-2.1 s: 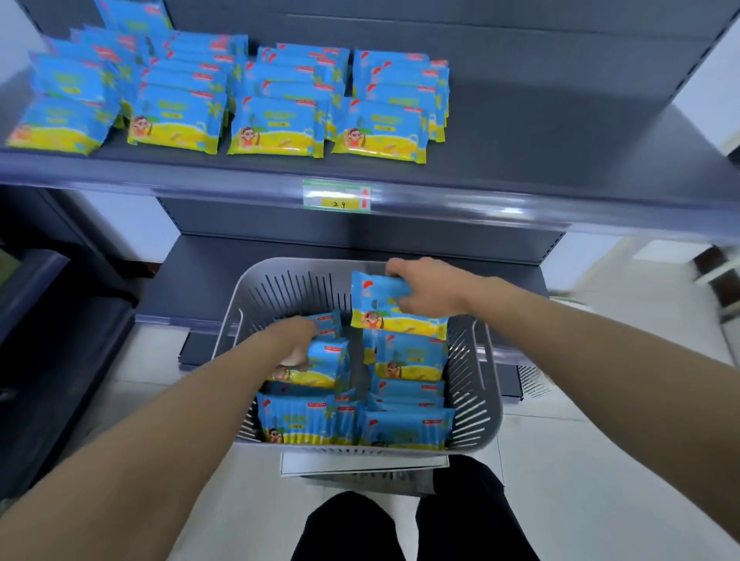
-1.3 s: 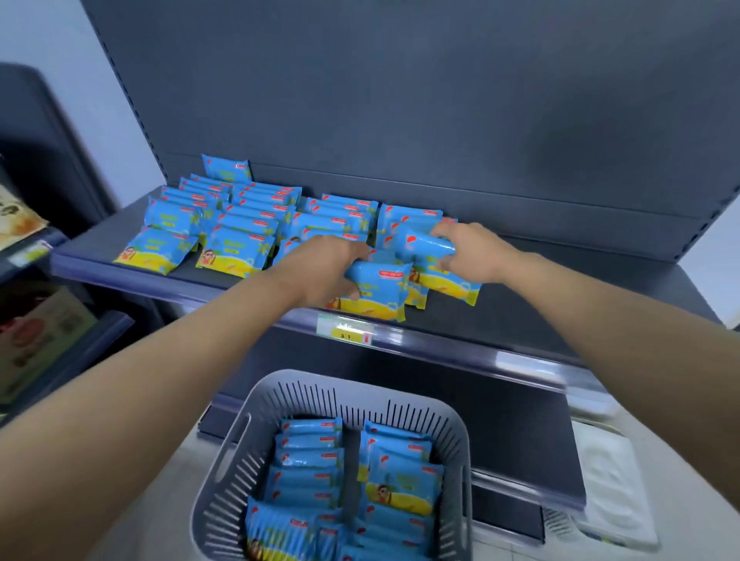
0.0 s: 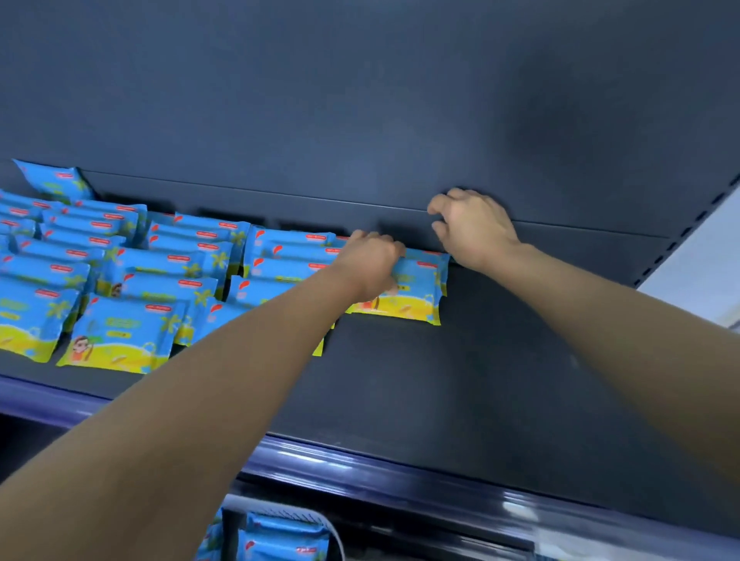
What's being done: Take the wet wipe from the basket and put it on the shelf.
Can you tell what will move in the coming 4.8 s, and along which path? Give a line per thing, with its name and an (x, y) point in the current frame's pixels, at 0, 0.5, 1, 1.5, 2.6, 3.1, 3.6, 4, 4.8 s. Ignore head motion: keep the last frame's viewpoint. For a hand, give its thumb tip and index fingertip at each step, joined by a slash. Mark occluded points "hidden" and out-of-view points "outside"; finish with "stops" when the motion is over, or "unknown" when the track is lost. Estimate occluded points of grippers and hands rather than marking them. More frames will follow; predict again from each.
blue and yellow wet wipe pack: (401, 289) (391, 267) stops
blue and yellow wet wipe pack: (283, 548) (283, 548) (283, 548) (283, 548) outside (368, 354) (409, 305) (410, 292) (404, 292)
blue and yellow wet wipe pack: hidden hidden hidden hidden outside (143, 530) (339, 377) (373, 336) (367, 346)
left hand: (397, 282)/(398, 254) (371, 278)/(376, 239) (79, 354)/(58, 259) outside outside (137, 524)/(122, 504) (328, 375)/(338, 353) (373, 327)/(377, 304) (266, 341)/(274, 297)
right hand: (440, 218)/(437, 208) (416, 239)/(418, 214) (194, 322)/(180, 221) outside/(135, 507) outside/(236, 545) (366, 353)/(350, 293) (397, 306)/(400, 281) (401, 279)/(397, 249) (331, 337)/(329, 289)

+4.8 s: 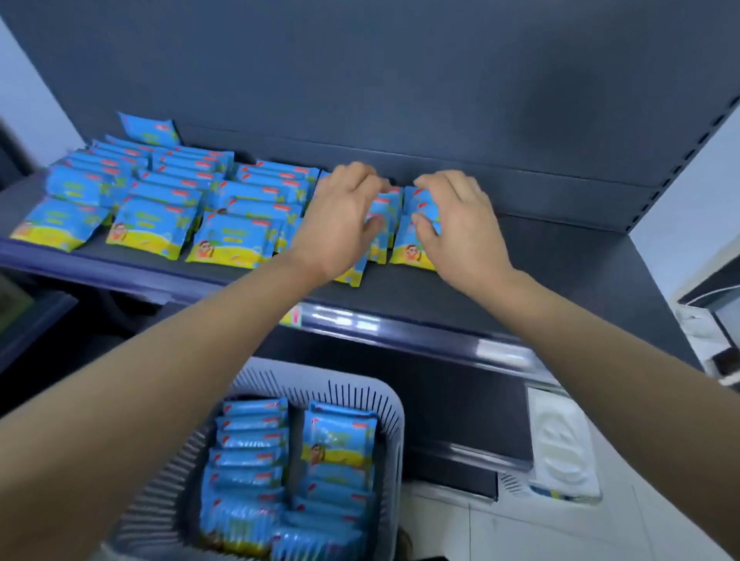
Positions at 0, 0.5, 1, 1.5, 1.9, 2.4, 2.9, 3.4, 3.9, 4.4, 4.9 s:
blue and yellow wet wipe pack: (339, 442) (339, 442) (331, 442) (327, 442) (294, 406) (418, 257) (442, 248) (447, 230) (441, 234) stops
blue and yellow wet wipe pack: hidden hidden hidden (240, 516) (234, 502) (312, 294) (392, 256) (417, 256) (422, 263) stops
left hand: (374, 220)/(380, 191) (246, 387)/(252, 358) (238, 476)/(252, 444) (216, 521)/(228, 496) (215, 489)/(237, 470) (275, 285)/(290, 271) (369, 243)/(372, 236) (406, 242)/(414, 228) (413, 225)/(419, 192) (293, 306)/(291, 257) (241, 429)/(251, 398)
right hand: (420, 216)/(419, 185) (308, 391)/(304, 365) (336, 448)/(335, 416) (331, 439)/(328, 421) (285, 408)/(288, 379) (408, 255)/(416, 223) (438, 241)/(438, 232) (451, 213)/(448, 203) (454, 206)/(452, 181) (331, 317)/(331, 279) (321, 435)/(318, 409)

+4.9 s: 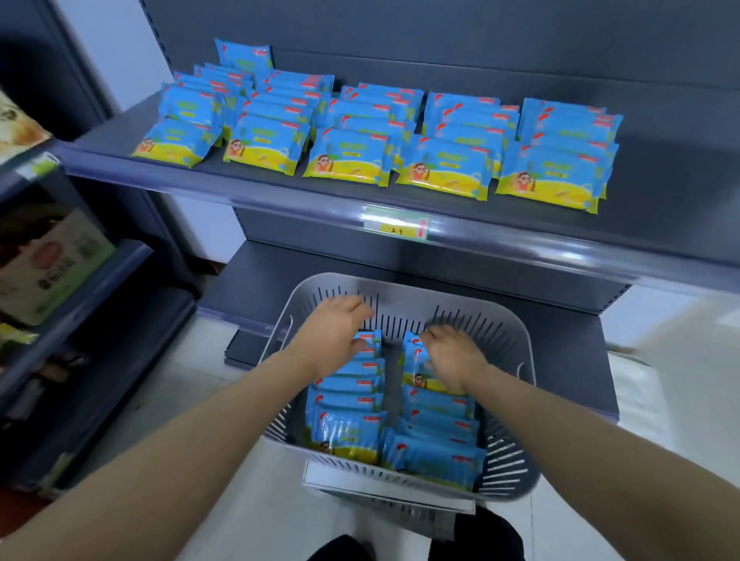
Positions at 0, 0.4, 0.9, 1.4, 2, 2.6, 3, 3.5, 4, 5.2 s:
blue and yellow wet wipe pack: (428, 365) (437, 376) (427, 360) (445, 266) (564, 185) (572, 157) (584, 164) stops
blue and yellow wet wipe pack: hidden (351, 372) (354, 379) (361, 337) (514, 170) (541, 175) (552, 183) stops
blue and yellow wet wipe pack: hidden (432, 355) (432, 355) (432, 355) (432, 355) (432, 355) (432, 355) (432, 355) (432, 355) (414, 329)
left hand: (369, 336)/(374, 309) (356, 374)/(363, 350) (344, 387)/(346, 378) (368, 319)/(368, 316) (512, 161)/(503, 153) (548, 160)/(544, 159) (562, 171)/(569, 145) (579, 98)/(595, 54) (412, 296)/(416, 267) (343, 384)/(346, 365)
right hand: (430, 356)/(422, 334) (445, 376)/(441, 351) (447, 359)/(433, 340) (458, 256)/(435, 229) (556, 190)/(550, 152) (565, 162)/(566, 127) (622, 130)/(606, 109) (640, 86)/(647, 40) (451, 321)/(442, 297) (423, 323)/(421, 311)

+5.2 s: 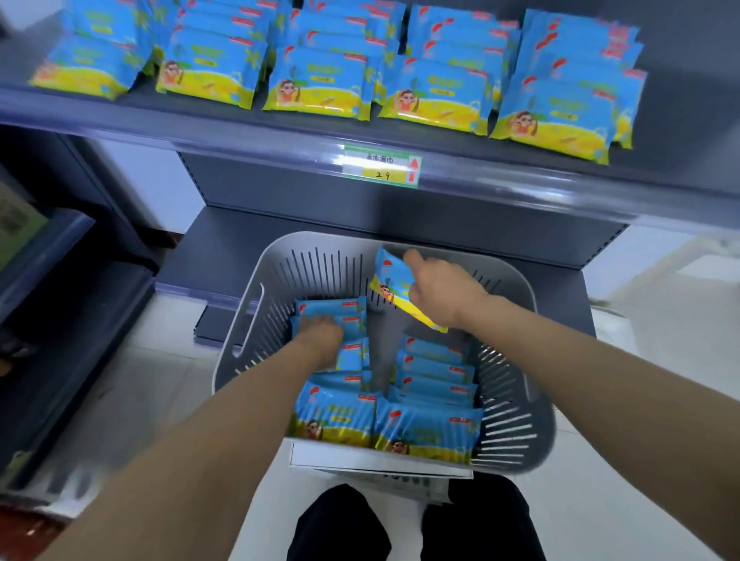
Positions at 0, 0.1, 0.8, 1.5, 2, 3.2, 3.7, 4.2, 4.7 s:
blue and yellow wet wipe pack: (405, 290) (403, 287) (444, 102) (431, 76) (442, 92) stops
blue and yellow wet wipe pack: (339, 355) (335, 359) (380, 140) (327, 61) (310, 97) (325, 88) stops
blue and yellow wet wipe pack: (431, 350) (431, 350) (431, 350) (431, 350) (431, 350) (431, 350) (426, 351) (434, 360) (491, 213)
blue and yellow wet wipe pack: (345, 327) (345, 327) (345, 327) (345, 327) (345, 327) (345, 327) (336, 339) (340, 350) (352, 248)
left hand: (328, 355)/(329, 335) (322, 354)/(326, 343) (365, 125)/(363, 106) (312, 41)/(313, 28) (314, 88)/(316, 68) (347, 272)/(356, 243) (329, 332)/(336, 302) (323, 341)/(333, 327) (341, 227)/(348, 217)
right hand: (416, 283)/(413, 269) (413, 276)/(411, 260) (474, 75)/(432, 58) (470, 71)/(430, 19) (439, 64)/(436, 23) (423, 323)/(423, 297) (427, 372)/(432, 366) (439, 369)/(440, 360) (479, 195)/(480, 163)

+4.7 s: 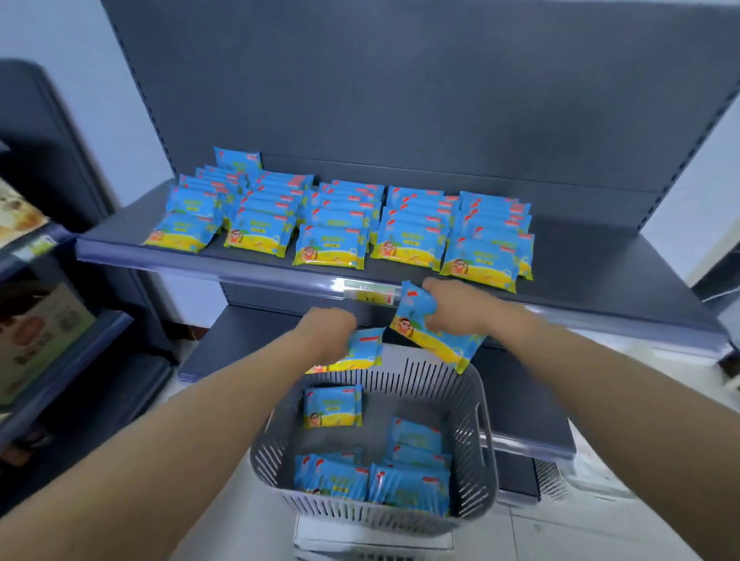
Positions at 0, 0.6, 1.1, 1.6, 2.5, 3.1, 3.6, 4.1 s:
blue and yellow wet wipe pack: (436, 327) (406, 245) (403, 234) (407, 247) stops
blue and yellow wet wipe pack: (348, 350) (309, 253) (281, 227) (258, 237) (244, 236) stops
blue and yellow wet wipe pack: hidden hidden hidden hidden (361, 413) (388, 450) (395, 445) (390, 397)
left hand: (341, 337)/(346, 329) (293, 246)/(291, 239) (273, 217)/(276, 209) (248, 226)/(255, 217) (302, 261)/(305, 234) (340, 397)/(347, 376) (326, 411)/(333, 384) (325, 401)/(328, 394)
right hand: (425, 318)/(426, 298) (415, 232)/(394, 208) (409, 237)/(410, 209) (355, 207)/(354, 190) (345, 281)/(344, 266) (392, 472)/(405, 462) (410, 447)/(409, 438) (409, 397)/(404, 376)

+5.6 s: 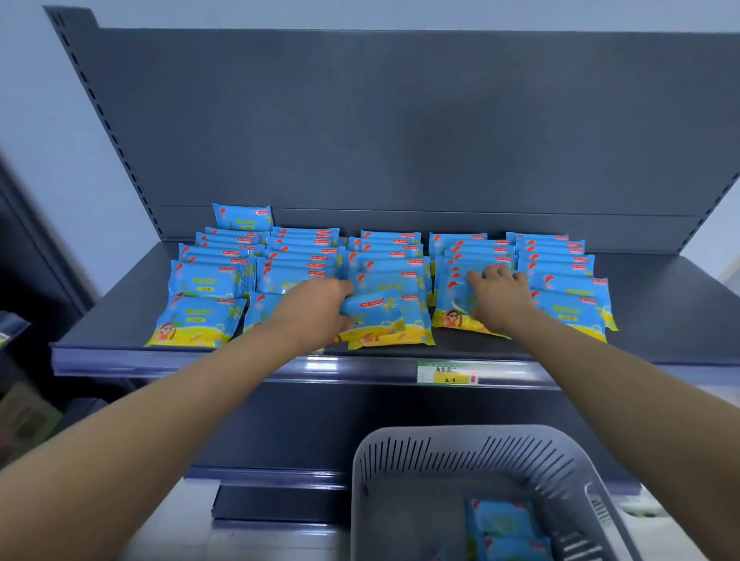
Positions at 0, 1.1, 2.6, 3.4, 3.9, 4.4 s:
blue and yellow wet wipe pack: (367, 316) (482, 306) (473, 304) stops
blue and yellow wet wipe pack: (501, 517) (501, 517) (501, 517) (521, 540) (518, 444) (654, 251)
blue and yellow wet wipe pack: outside outside outside outside (451, 546) (652, 332)
left hand: (349, 318)/(344, 309) (468, 309)/(465, 298) (470, 531)/(457, 497) outside (451, 556)/(445, 523) (644, 334)/(639, 314)
right hand: (475, 305)/(472, 275) (568, 281)/(566, 263) (530, 545)/(518, 523) (534, 541)/(517, 524) (553, 450)/(533, 428) (694, 252)/(680, 228)

